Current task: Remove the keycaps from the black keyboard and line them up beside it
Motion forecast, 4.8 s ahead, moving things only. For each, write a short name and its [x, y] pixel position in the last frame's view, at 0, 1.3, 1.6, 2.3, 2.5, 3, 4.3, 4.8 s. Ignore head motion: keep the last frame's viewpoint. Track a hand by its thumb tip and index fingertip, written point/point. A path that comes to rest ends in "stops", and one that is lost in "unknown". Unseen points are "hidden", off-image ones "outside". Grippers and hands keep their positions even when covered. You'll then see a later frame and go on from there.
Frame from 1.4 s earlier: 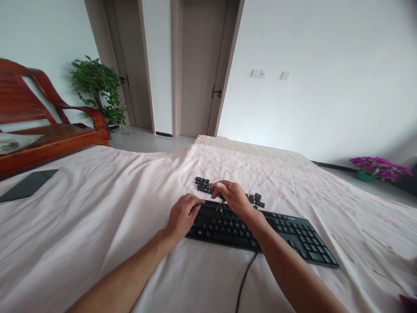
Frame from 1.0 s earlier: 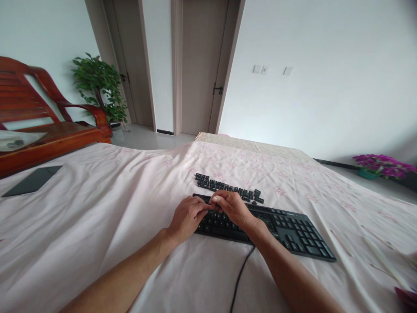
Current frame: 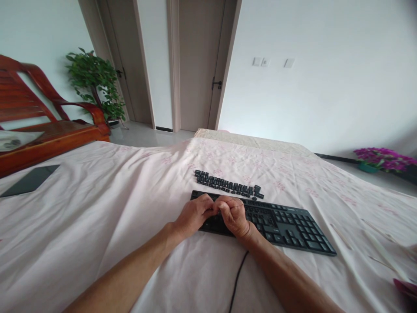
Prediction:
wire keycap puller: [219, 206] hidden hidden [232, 170] [229, 193] [223, 206] [223, 205] [218, 199]
left hand: [217, 210]/[216, 214] [202, 203]/[207, 191] [202, 203]/[209, 193] [202, 204]/[209, 197] [204, 205]/[210, 199] [213, 214]/[218, 212] [218, 210]/[220, 208] [215, 204]/[213, 189]
right hand: [217, 201]/[213, 214] [217, 172]/[216, 172] [214, 173]/[213, 173] [221, 168]/[219, 178] [234, 177]/[225, 195] [221, 202]/[217, 209] [227, 201]/[218, 207] [216, 201]/[215, 200]

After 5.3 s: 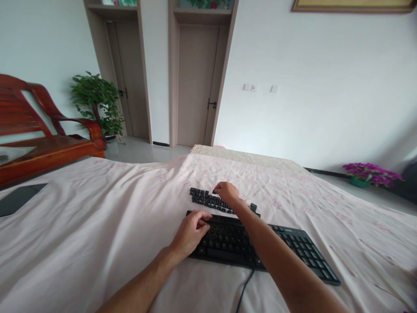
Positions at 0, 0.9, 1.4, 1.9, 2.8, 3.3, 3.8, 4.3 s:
wire keycap puller: [217, 207] [223, 188] [223, 222] [222, 228] [224, 224] [219, 221] hidden hidden
black keycap: hidden hidden hidden hidden [218, 226] [213, 221] [219, 195] [215, 195]
left hand: [207, 226]/[212, 218] [206, 226]/[212, 220] [208, 230]/[215, 223] [215, 236]/[217, 239] [215, 231]/[219, 221] [216, 230]/[215, 213] [212, 228]/[216, 217] [212, 228]/[218, 221]
right hand: [217, 191]/[216, 191] [218, 182]/[216, 191] [222, 222]/[218, 223] [220, 228]/[217, 237] [231, 226]/[221, 223] [220, 230]/[219, 227] [222, 196]/[222, 195] [218, 195]/[218, 193]

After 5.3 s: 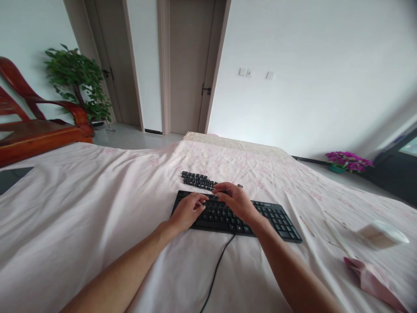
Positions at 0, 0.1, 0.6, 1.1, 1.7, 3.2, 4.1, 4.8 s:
wire keycap puller: [216, 194] [216, 197] [219, 202] [217, 204] [221, 206] hidden hidden [226, 193]
left hand: [202, 207]/[209, 201] [203, 208]/[210, 202] [208, 214]/[211, 213] [211, 214]/[211, 214] [215, 211]/[216, 209] [208, 203]/[210, 197] [209, 203]/[211, 199] [209, 209]/[214, 206]
right hand: [218, 192]/[214, 188] [218, 196]/[215, 193] [216, 202]/[213, 209] [215, 202]/[213, 209] [223, 202]/[216, 209] [214, 177]/[214, 177] [214, 173]/[213, 175] [223, 191]/[215, 201]

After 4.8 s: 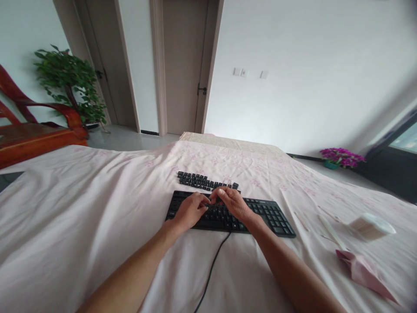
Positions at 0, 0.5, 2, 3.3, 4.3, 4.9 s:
wire keycap puller: [220, 191] [218, 201] hidden hidden [222, 203] [225, 204]
left hand: [205, 208]/[210, 204] [211, 211]/[211, 213] [209, 201]/[209, 189] [208, 203]/[212, 193] [214, 210]/[216, 212] [223, 213]/[221, 216]
right hand: [217, 189]/[210, 199] [216, 198]/[208, 208] [217, 184]/[215, 184] [213, 169]/[213, 176] [219, 202]/[214, 208] [225, 201]/[220, 211]

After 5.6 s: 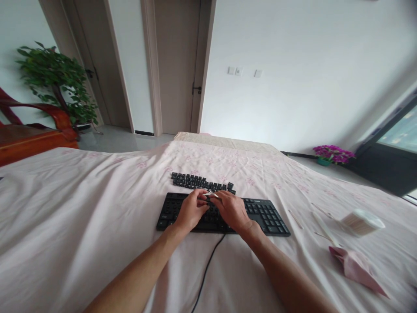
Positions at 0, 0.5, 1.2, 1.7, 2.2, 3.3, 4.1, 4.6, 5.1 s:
wire keycap puller: [212, 195] hidden hidden [218, 184] [241, 194] [227, 193] [223, 195] stops
black keycap: [207, 197] [213, 182] [208, 179] stops
left hand: [208, 206]/[208, 193] [205, 204]/[205, 190] [205, 206]/[210, 196] [206, 207]/[211, 200] [206, 210]/[213, 208] [201, 211]/[214, 209] [204, 211]/[214, 210] stops
right hand: [213, 197]/[210, 198] [215, 182]/[215, 184] [211, 178]/[211, 178] [213, 180]/[212, 189] [243, 190]/[228, 192] [228, 203]/[221, 193] [226, 204]/[218, 194] stops

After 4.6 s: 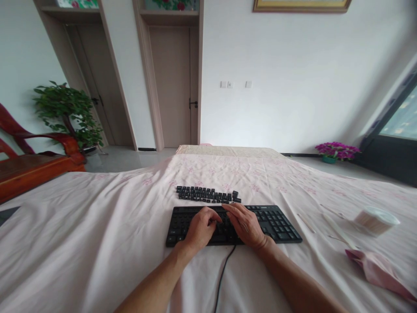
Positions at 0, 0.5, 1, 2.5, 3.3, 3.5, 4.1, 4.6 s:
left hand: [212, 223]/[221, 222] [212, 223]/[221, 222] [209, 225]/[221, 223] [207, 223]/[219, 219] [215, 219]/[215, 207] [217, 216]/[216, 214] [207, 222]/[215, 224] [208, 223]/[216, 224]
right hand: [230, 214]/[222, 205] [229, 214]/[221, 206] [229, 214]/[221, 206] [229, 215]/[221, 208] [229, 215]/[221, 208] [229, 216]/[221, 208] [235, 209]/[227, 203] [238, 205]/[229, 201]

